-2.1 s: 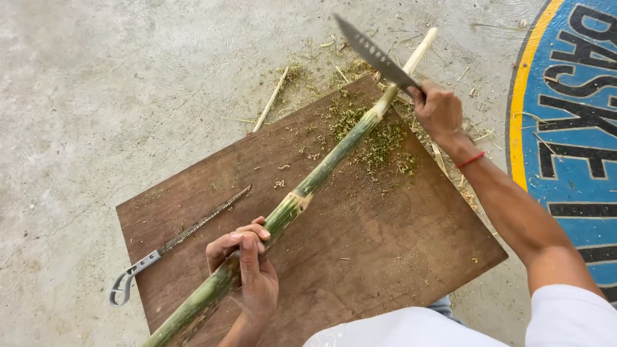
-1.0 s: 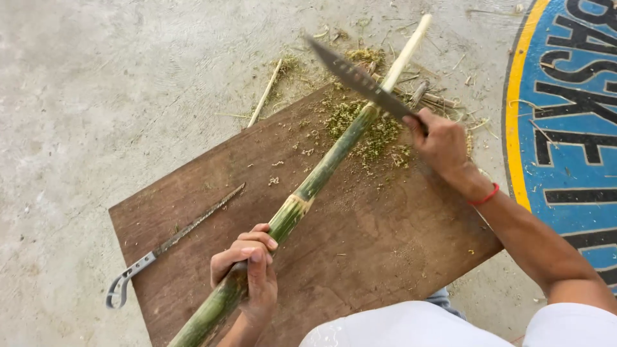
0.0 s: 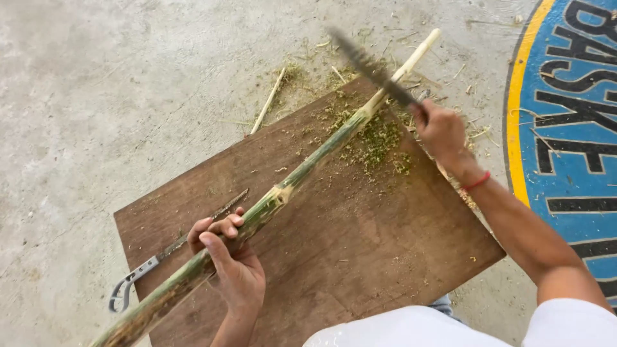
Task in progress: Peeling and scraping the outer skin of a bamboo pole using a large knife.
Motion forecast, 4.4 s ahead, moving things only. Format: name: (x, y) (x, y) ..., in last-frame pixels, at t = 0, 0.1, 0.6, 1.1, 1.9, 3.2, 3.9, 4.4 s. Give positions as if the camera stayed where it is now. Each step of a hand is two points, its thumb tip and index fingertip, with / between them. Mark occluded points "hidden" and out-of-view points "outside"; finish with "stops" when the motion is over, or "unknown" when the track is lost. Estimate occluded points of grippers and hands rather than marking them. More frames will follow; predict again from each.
green bamboo pole: (281, 193) (283, 189) (279, 191) (285, 195) (316, 192) (333, 198) (340, 195) (350, 199)
large knife with holes in the blade: (391, 87) (371, 113) (420, 83) (425, 83) (384, 119) (387, 105) (402, 85) (411, 73)
left hand: (208, 244)/(210, 226) (208, 244)/(210, 226) (206, 238)/(210, 229) (221, 246)/(228, 236) (255, 284)/(260, 263) (288, 304)/(289, 285) (312, 320)/(311, 297) (338, 321)/(329, 320)
right hand: (413, 107)/(423, 119) (399, 123)/(409, 134) (439, 102)/(445, 115) (440, 99)/(446, 111) (417, 131)/(426, 140) (412, 122)/(424, 134) (420, 100)/(430, 112) (425, 82)/(436, 93)

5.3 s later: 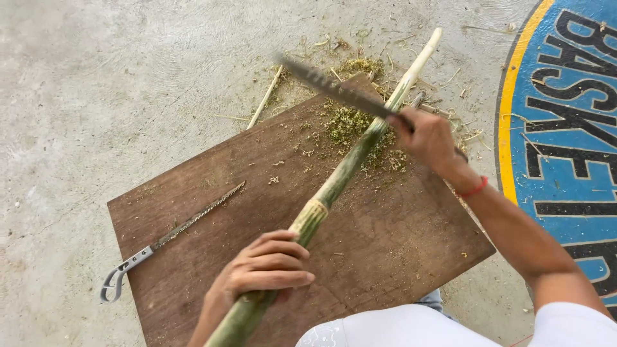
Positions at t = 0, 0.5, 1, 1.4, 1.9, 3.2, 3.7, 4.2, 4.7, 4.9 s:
green bamboo pole: (328, 193) (312, 191) (323, 181) (324, 181) (328, 175) (331, 178) (330, 178) (336, 178) (329, 180) (318, 179)
large knife with holes in the blade: (368, 105) (393, 65) (379, 61) (377, 71) (354, 106) (392, 64) (377, 89) (377, 98) (366, 113) (402, 58)
left hand: (303, 290)/(310, 280) (272, 299)/(278, 289) (281, 299)/(288, 290) (285, 297)/(290, 291) (288, 293)/(293, 291) (292, 301)/(294, 294) (292, 296)/(294, 294) (291, 297)/(288, 298) (292, 296)/(295, 294) (276, 288)/(272, 287)
right hand: (394, 118)/(397, 126) (407, 79)/(413, 85) (396, 76)/(404, 84) (395, 84)/(405, 95) (377, 119)/(392, 124) (409, 82)/(417, 92) (402, 101)/(405, 107) (395, 110)/(408, 118) (383, 124)/(395, 125) (416, 72)/(425, 85)

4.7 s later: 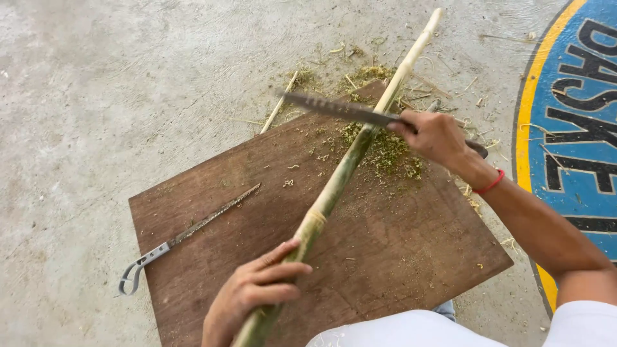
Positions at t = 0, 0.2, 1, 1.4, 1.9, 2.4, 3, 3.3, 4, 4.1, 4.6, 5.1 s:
green bamboo pole: (336, 183) (326, 182) (327, 179) (324, 176) (328, 174) (330, 182) (330, 178) (331, 177) (333, 179) (332, 179) stops
large knife with holes in the blade: (374, 118) (411, 63) (406, 62) (371, 101) (390, 82) (411, 62) (406, 64) (404, 61) (413, 63) (410, 64) (412, 68) (388, 92)
left hand: (298, 297)/(300, 296) (282, 289)/(278, 288) (279, 283)/(277, 292) (278, 278)/(272, 289) (280, 279)/(273, 289) (285, 286)/(279, 293) (284, 279)/(276, 288) (284, 280)/(278, 289) (286, 285)/(280, 290) (287, 289)/(280, 292) (284, 278)/(277, 287) (283, 277)/(275, 284)
right hand: (392, 129)/(403, 130) (425, 77)/(434, 90) (418, 75)/(428, 88) (395, 114)/(404, 121) (407, 94)/(415, 105) (423, 74)/(433, 82) (422, 78)/(426, 86) (417, 73)/(426, 83) (425, 76)/(435, 86) (423, 76)/(434, 87) (423, 79)/(434, 90) (406, 106)/(417, 117)

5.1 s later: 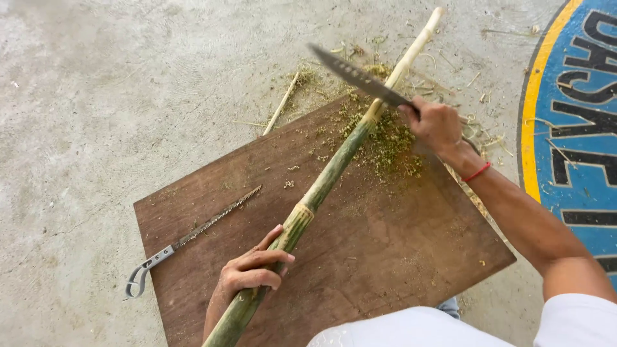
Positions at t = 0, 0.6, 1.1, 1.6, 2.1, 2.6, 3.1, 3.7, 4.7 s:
green bamboo pole: (326, 180) (322, 180) (321, 176) (321, 178) (318, 179) (311, 178) (310, 178) (324, 177) (331, 177)
large knife with holes in the blade: (386, 93) (376, 106) (394, 77) (410, 62) (387, 90) (366, 115) (380, 105) (370, 119) (390, 84)
left hand: (283, 280)/(276, 287) (276, 271)/(275, 282) (275, 271)/(263, 279) (276, 274)/(264, 281) (273, 264)/(262, 271) (265, 260)/(252, 266) (265, 262)/(253, 267) (278, 275)/(268, 280) (285, 278)/(279, 287)
right hand: (404, 107)/(415, 117) (395, 115)/(407, 121) (408, 93)/(419, 105) (423, 78)/(433, 90) (403, 104)/(416, 112) (394, 125)/(406, 131) (401, 119)/(413, 124) (391, 132)/(407, 137) (411, 98)/(414, 101)

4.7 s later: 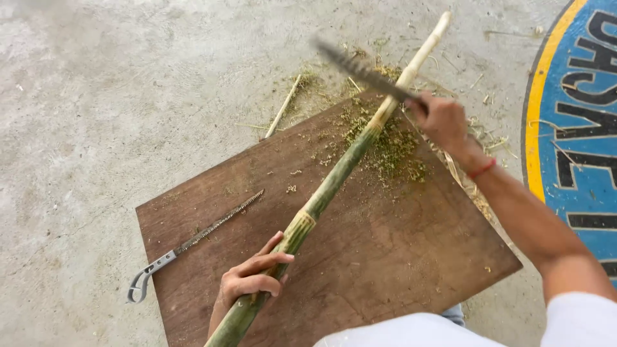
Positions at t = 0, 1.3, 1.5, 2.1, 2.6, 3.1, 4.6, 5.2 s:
large knife with holes in the blade: (389, 88) (363, 123) (404, 74) (375, 108) (411, 60) (368, 115) (387, 91) (417, 64)
left hand: (286, 286)/(280, 294) (283, 283)/(287, 295) (277, 289)/(271, 294) (282, 277)/(271, 287) (282, 280)/(274, 291) (283, 279)/(274, 288) (283, 275)/(271, 283) (284, 282)/(277, 290)
right hand: (409, 102)/(413, 105) (386, 135)/(401, 140) (420, 89)/(428, 96) (394, 124)/(407, 128) (423, 75)/(432, 84) (389, 125)/(404, 132) (403, 102)/(417, 114) (426, 76)/(438, 87)

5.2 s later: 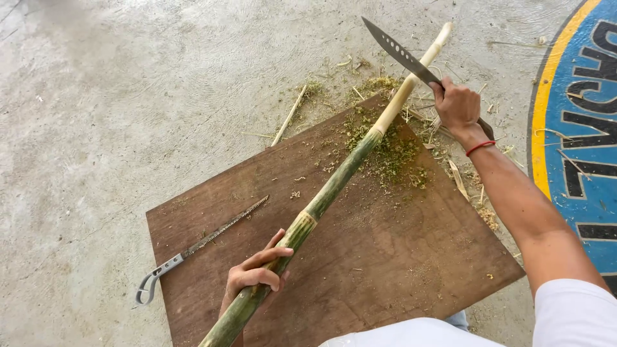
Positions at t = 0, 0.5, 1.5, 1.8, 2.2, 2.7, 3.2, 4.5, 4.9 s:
green bamboo pole: (332, 189) (333, 187) (321, 185) (322, 186) (330, 184) (300, 191) stops
large knife with holes in the blade: (420, 70) (373, 137) (378, 125) (416, 81) (402, 98) (416, 78) (361, 117) (425, 71) (370, 115)
left hand: (287, 282)/(279, 288) (289, 276)/(279, 284) (277, 264)/(264, 271) (277, 264)/(264, 270) (284, 273)/(273, 281) (254, 245)/(241, 250) (254, 240)/(241, 244) (254, 243)/(248, 238) (251, 238)/(249, 235)
right hand: (430, 83)/(441, 93) (397, 147)/(408, 150) (400, 135)/(412, 142) (431, 95)/(439, 107) (416, 111)/(429, 123) (428, 87)/(435, 98) (382, 130)/(397, 134) (435, 81)/(445, 93) (388, 129)/(399, 133)

